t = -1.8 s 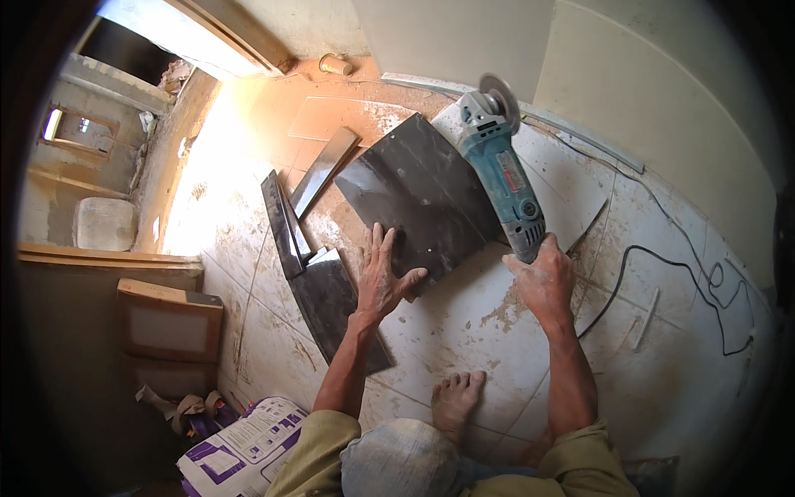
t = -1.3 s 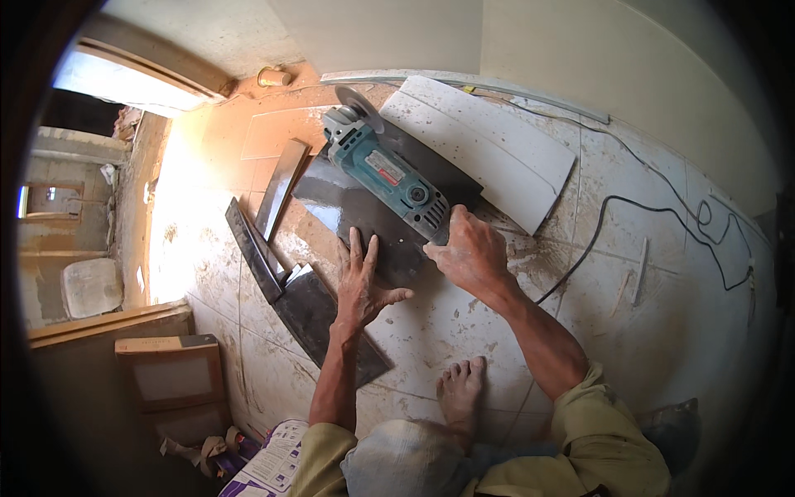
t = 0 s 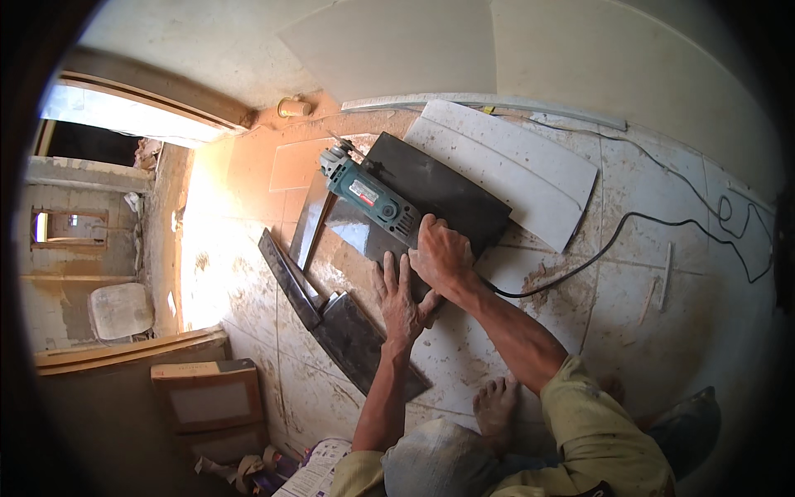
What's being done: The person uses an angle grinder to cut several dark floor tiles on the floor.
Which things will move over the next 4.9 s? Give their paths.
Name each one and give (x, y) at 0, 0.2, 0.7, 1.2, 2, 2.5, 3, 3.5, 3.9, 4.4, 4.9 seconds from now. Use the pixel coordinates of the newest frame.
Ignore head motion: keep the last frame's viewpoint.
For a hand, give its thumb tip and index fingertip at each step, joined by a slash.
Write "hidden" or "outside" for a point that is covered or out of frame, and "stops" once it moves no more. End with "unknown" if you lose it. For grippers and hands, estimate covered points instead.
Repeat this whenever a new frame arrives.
teal corded angle grinder: (370, 196) (371, 197) (373, 195) (372, 195) (373, 196) (376, 199) (380, 202) (385, 206) (388, 208) (393, 210) (397, 215)
right hand: (416, 249)/(430, 232) (415, 249)/(432, 232) (416, 249)/(434, 230) (415, 250)/(434, 230) (416, 250)/(433, 229) (421, 251)/(436, 232) (434, 249)/(442, 237) (440, 253)/(448, 241) (443, 258)/(453, 244) (448, 260)/(457, 248) (450, 268)/(462, 253)

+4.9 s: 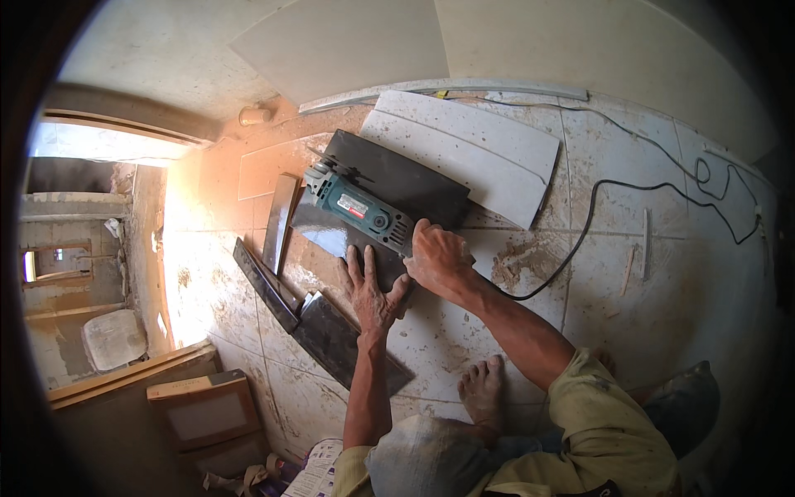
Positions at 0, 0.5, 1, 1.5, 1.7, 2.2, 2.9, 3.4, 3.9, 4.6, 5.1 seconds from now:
teal corded angle grinder: (358, 209) (362, 211) (367, 214) (372, 219) (374, 219) (379, 222) (386, 225) (391, 230) (398, 234) (405, 238) (412, 241)
right hand: (417, 256)/(427, 240) (419, 261)/(432, 242) (430, 258)/(437, 247) (434, 262)/(442, 251) (435, 263)/(443, 251) (439, 265)/(449, 252) (447, 269)/(457, 257) (450, 274)/(460, 262) (454, 282)/(469, 263) (465, 282)/(476, 269) (472, 288)/(483, 275)

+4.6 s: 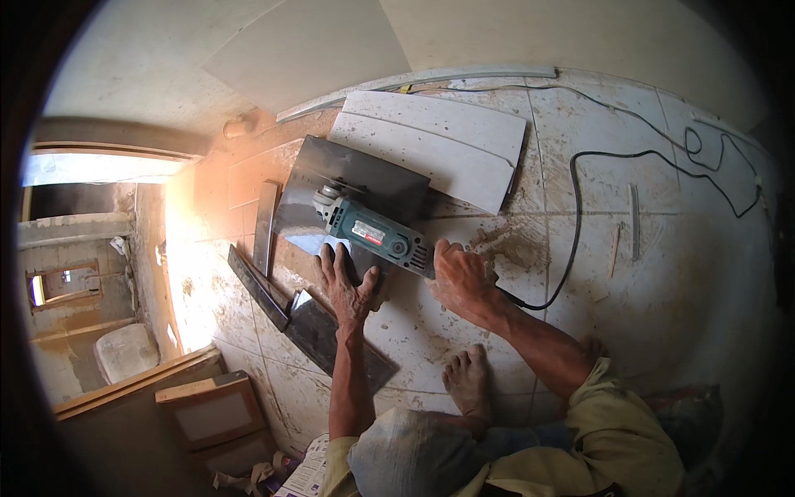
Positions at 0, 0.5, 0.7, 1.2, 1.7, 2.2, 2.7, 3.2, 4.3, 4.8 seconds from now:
teal corded angle grinder: (375, 232) (382, 235) (383, 236) (388, 240) (393, 243) (399, 247) (404, 250) (408, 254) (420, 260) (426, 262)
right hand: (438, 272)/(447, 259) (446, 278)/(455, 264) (448, 280)/(456, 265) (448, 290)/(463, 267) (456, 290)/(467, 272) (465, 290)/(474, 274) (470, 294)/(479, 276) (472, 305)/(483, 280) (488, 304)/(494, 288) (493, 305)/(500, 289)

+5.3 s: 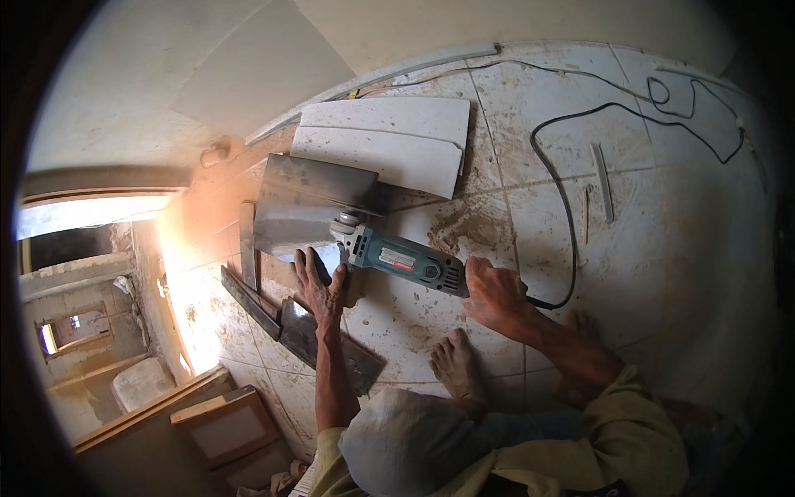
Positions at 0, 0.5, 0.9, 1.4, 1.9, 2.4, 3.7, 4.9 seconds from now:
teal corded angle grinder: (401, 257) (436, 250) (378, 177) (290, 201) (277, 208) (277, 210) (278, 209) (291, 213)
left hand: (344, 267)/(309, 249) (352, 261)/(317, 243) (359, 262)/(321, 247) (361, 265)/(324, 248) (361, 268)/(324, 250) unknown
right hand: (471, 296)/(475, 275) (497, 297)/(507, 272) (447, 238)/(462, 213) (349, 229)/(355, 204) (330, 233)/(336, 212) (332, 233)/(337, 215) (332, 232)/(335, 214) (345, 241)/(352, 222)

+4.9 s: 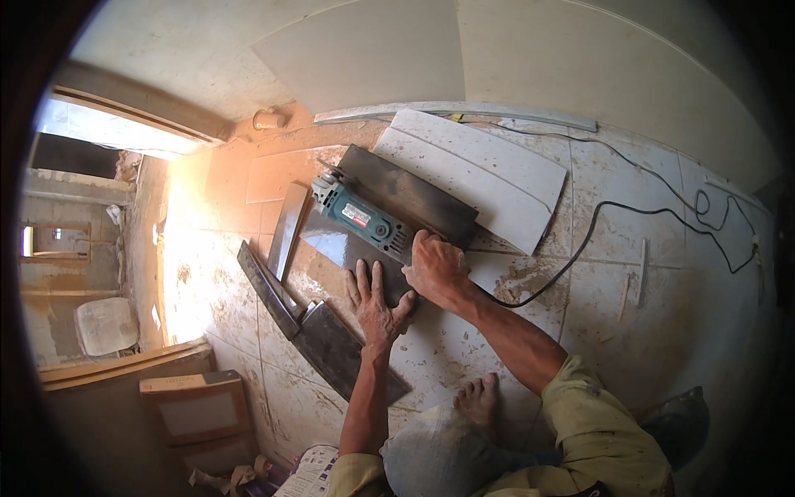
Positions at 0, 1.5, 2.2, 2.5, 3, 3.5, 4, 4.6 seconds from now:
teal corded angle grinder: (361, 216) (383, 231) (391, 236) (395, 239) (403, 243) (410, 250) (422, 248) (521, 228)
right hand: (412, 264)/(426, 247) (431, 282)/(449, 261) (441, 289)/(458, 268) (444, 292)/(462, 271) (452, 297)/(470, 277) (460, 302)/(478, 281) (469, 305)/(489, 285) (538, 310)/(561, 291)

